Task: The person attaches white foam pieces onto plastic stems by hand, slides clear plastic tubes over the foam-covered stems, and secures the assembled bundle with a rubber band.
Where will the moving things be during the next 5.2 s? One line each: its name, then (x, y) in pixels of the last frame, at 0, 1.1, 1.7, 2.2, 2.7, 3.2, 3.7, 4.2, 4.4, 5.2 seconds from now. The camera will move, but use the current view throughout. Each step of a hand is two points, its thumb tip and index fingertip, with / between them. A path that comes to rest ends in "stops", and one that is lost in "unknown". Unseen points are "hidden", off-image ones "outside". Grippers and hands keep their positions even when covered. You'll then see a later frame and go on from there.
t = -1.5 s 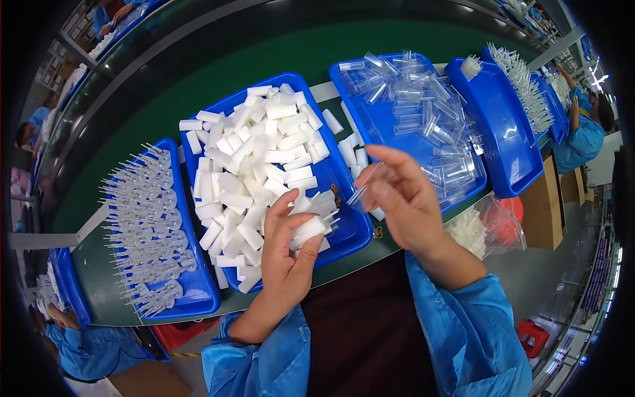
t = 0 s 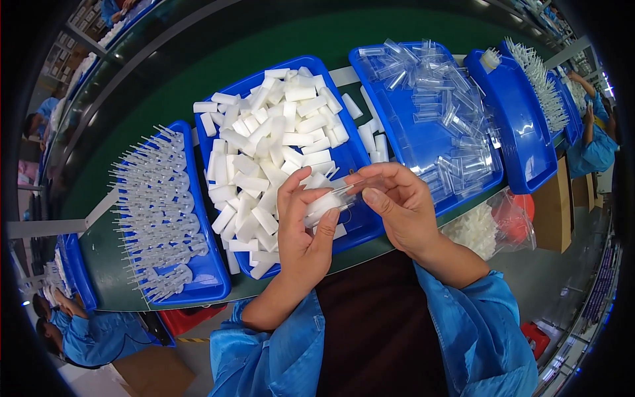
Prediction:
bundle of foam-covered plastic stems: (325, 202) (326, 200) (331, 208) (341, 211) (349, 228) (338, 213) (327, 207) (324, 207) (326, 206) (321, 202)
clear plastic tube: (355, 189) (354, 197) (365, 198) (355, 219) hidden hidden hidden hidden hidden hidden
clear plastic tube: hidden hidden hidden hidden hidden hidden (417, 151) (368, 172) (356, 176) (347, 186)
left hand: (336, 212)/(329, 196) (332, 208)/(331, 200) (344, 218)/(333, 197) (353, 242)/(325, 188) (353, 241)/(352, 213) (333, 227)/(333, 208) (330, 215)/(330, 200) (333, 215)/(329, 201) (336, 214)/(331, 200) (332, 208)/(323, 194)
right hand: (367, 196)/(359, 171) (366, 203)/(364, 181) (369, 202)/(366, 183) (357, 230)/(358, 208) (365, 253)/(366, 232) (457, 120)/(446, 107) (424, 153)/(415, 120) (382, 170)/(368, 142) (366, 175)/(351, 150) (365, 175)/(350, 152)

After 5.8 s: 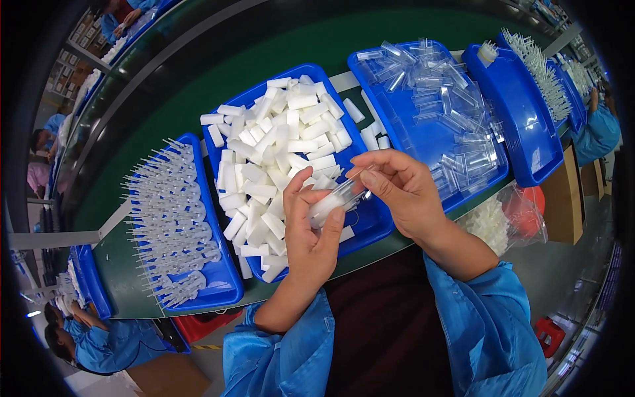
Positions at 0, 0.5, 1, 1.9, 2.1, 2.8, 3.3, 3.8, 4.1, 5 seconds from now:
bundle of foam-covered plastic stems: (326, 203) (326, 203) (329, 205) (345, 222) (342, 217) (332, 207) stops
clear plastic tube: hidden hidden hidden hidden hidden hidden (382, 173) (388, 173) (369, 181) (362, 189)
left hand: (339, 207)/(330, 196) (330, 203)/(331, 201) (340, 211)/(324, 195) (348, 239)/(340, 211) (343, 234)/(337, 211) (328, 213)/(320, 193) (340, 216)/(334, 198) stops
right hand: (365, 178)/(353, 162) (362, 184)/(354, 170) (360, 183)/(352, 167) (364, 255)/(365, 242) (381, 236)/(382, 216) (445, 103)/(443, 87) (386, 162)/(380, 150) (395, 171)/(391, 147) (375, 177)/(372, 152) (371, 189)/(361, 172)

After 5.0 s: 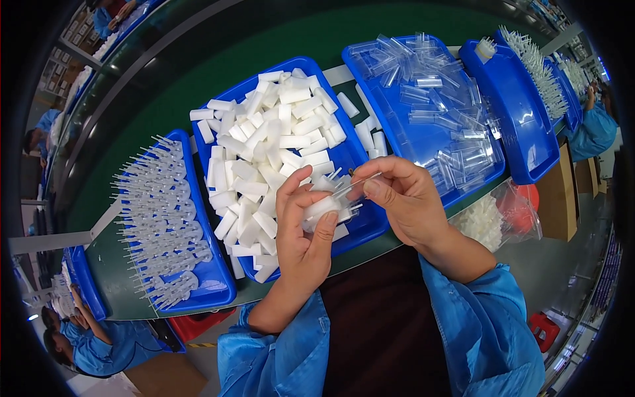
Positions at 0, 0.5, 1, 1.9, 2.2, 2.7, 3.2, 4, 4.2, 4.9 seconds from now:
bundle of foam-covered plastic stems: (326, 205) (325, 205) (326, 203) (329, 214) (331, 221) (337, 209) (324, 210) (328, 210) (328, 209) (324, 206)
clear plastic tube: (357, 187) (347, 188) (346, 196) (340, 220) hidden hidden hidden hidden hidden hidden
left hand: (337, 212)/(329, 198) (321, 206)/(321, 195) (327, 209)/(327, 203) (341, 238)/(310, 190) (333, 242)/(326, 206) (335, 228)/(325, 208) (332, 217)/(326, 198) (340, 219)/(331, 205) (341, 217)/(332, 203) (332, 211)/(326, 199)
right hand: (367, 187)/(356, 170) (360, 192)/(355, 175) (361, 196)/(354, 178) (340, 226)/(347, 207) (346, 261)/(349, 244) (425, 122)/(421, 114) (418, 133)/(415, 118) (359, 191)/(356, 161) (357, 192)/(353, 163) (366, 192)/(357, 176)

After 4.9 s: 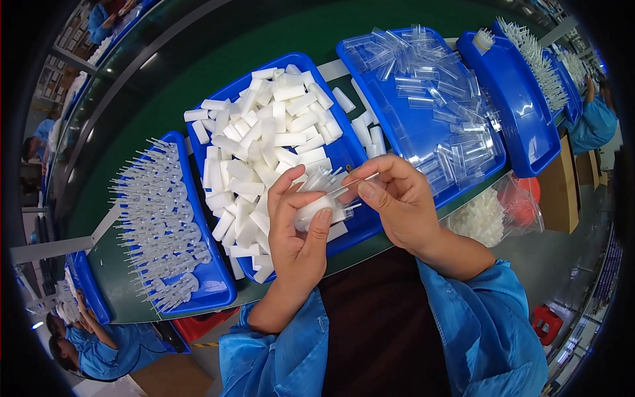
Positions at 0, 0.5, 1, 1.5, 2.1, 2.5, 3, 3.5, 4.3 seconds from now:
bundle of foam-covered plastic stems: (320, 204) (319, 201) (322, 202) (325, 202) (328, 211) (340, 217) (312, 277) (270, 259) (300, 261)
clear plastic tube: (355, 186) (348, 189) (341, 192) (339, 191) (337, 207) hidden hidden hidden hidden
left hand: (329, 209)/(323, 197) (317, 205)/(318, 200) (322, 205)/(324, 205) (334, 212)/(324, 200) (336, 232)/(319, 193) (350, 272)/(284, 185) (341, 307)/(331, 258) (310, 272)/(284, 238) (330, 288)/(326, 229)
right hand: (363, 190)/(354, 173) (359, 193)/(352, 176) (355, 188)/(348, 174) (355, 182)/(348, 168) (349, 207)/(358, 184) (357, 230)/(366, 206) (359, 256)/(356, 243) (336, 215)/(335, 214) (345, 197)/(344, 201)

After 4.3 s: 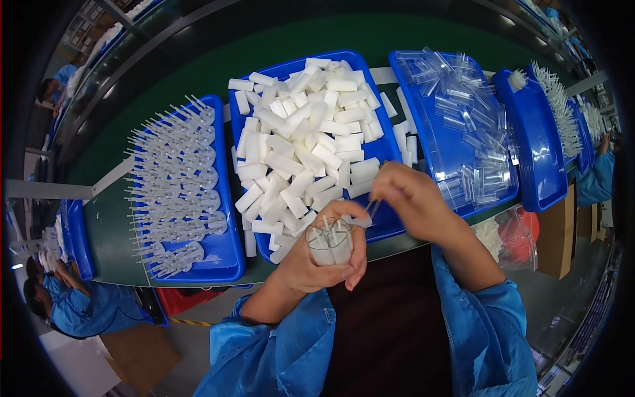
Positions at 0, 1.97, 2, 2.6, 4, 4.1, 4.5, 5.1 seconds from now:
bundle of foam-covered plastic stems: (329, 243) (385, 246) (386, 248) (541, 91) (524, 80) stops
round plastic base with stems: hidden hidden hidden hidden (190, 232) (188, 237) (313, 240) (357, 234)
white foam piece: hidden hidden hidden hidden hidden hidden (377, 183) (394, 186)
left hand: (355, 275)/(361, 217) (401, 257)/(361, 173) (401, 260)/(363, 175) (265, 302)/(253, 255) (187, 244)/(177, 231) (185, 252)/(174, 235) (314, 256)/(304, 240) (351, 249)/(354, 232)
right hand: (379, 191)/(378, 196) (366, 259)/(383, 225) (369, 258)/(385, 225) (537, 77)/(546, 80) (367, 175)/(347, 169) (358, 173)/(340, 172) (369, 190)/(359, 171) (397, 168)/(377, 149)

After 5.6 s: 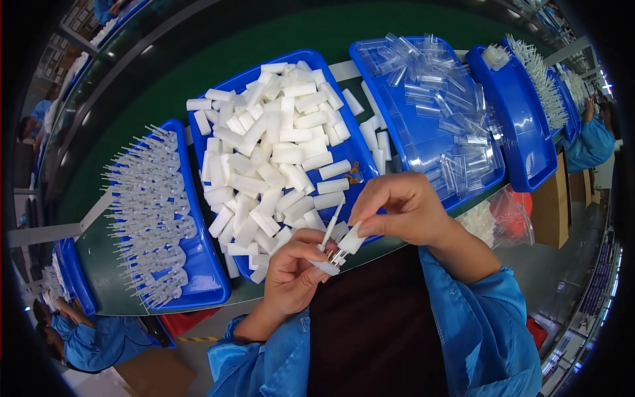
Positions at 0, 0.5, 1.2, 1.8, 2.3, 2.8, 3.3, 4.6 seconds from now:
round plastic base with stems: (327, 260) (317, 276) (320, 269) (328, 266) (335, 268) (320, 274) (321, 267) (342, 277)
white foam piece: (353, 238) (335, 264) (334, 257) (344, 253) (342, 258) (340, 263) hidden hidden
white foam piece: (329, 200) (329, 200) (339, 198) (349, 212) (360, 237) (329, 258) (334, 249) hidden
white foam piece: (333, 186) (333, 186) (333, 186) (333, 186) (333, 186) (333, 186) (336, 195) (363, 249)
left hand: (322, 271)/(321, 256) (309, 291)/(304, 277) (310, 278)/(313, 270) (320, 274)/(326, 264) (335, 278)/(343, 272) (318, 288)/(312, 270) (316, 278)/(315, 264) (341, 294)/(350, 286)
right hand: (359, 229)/(362, 218) (350, 211)/(346, 195) (350, 198)/(343, 189) (365, 219)/(363, 210) (367, 232)/(366, 219) (340, 212)/(340, 198) (350, 194)/(342, 188) (374, 242)/(367, 231)

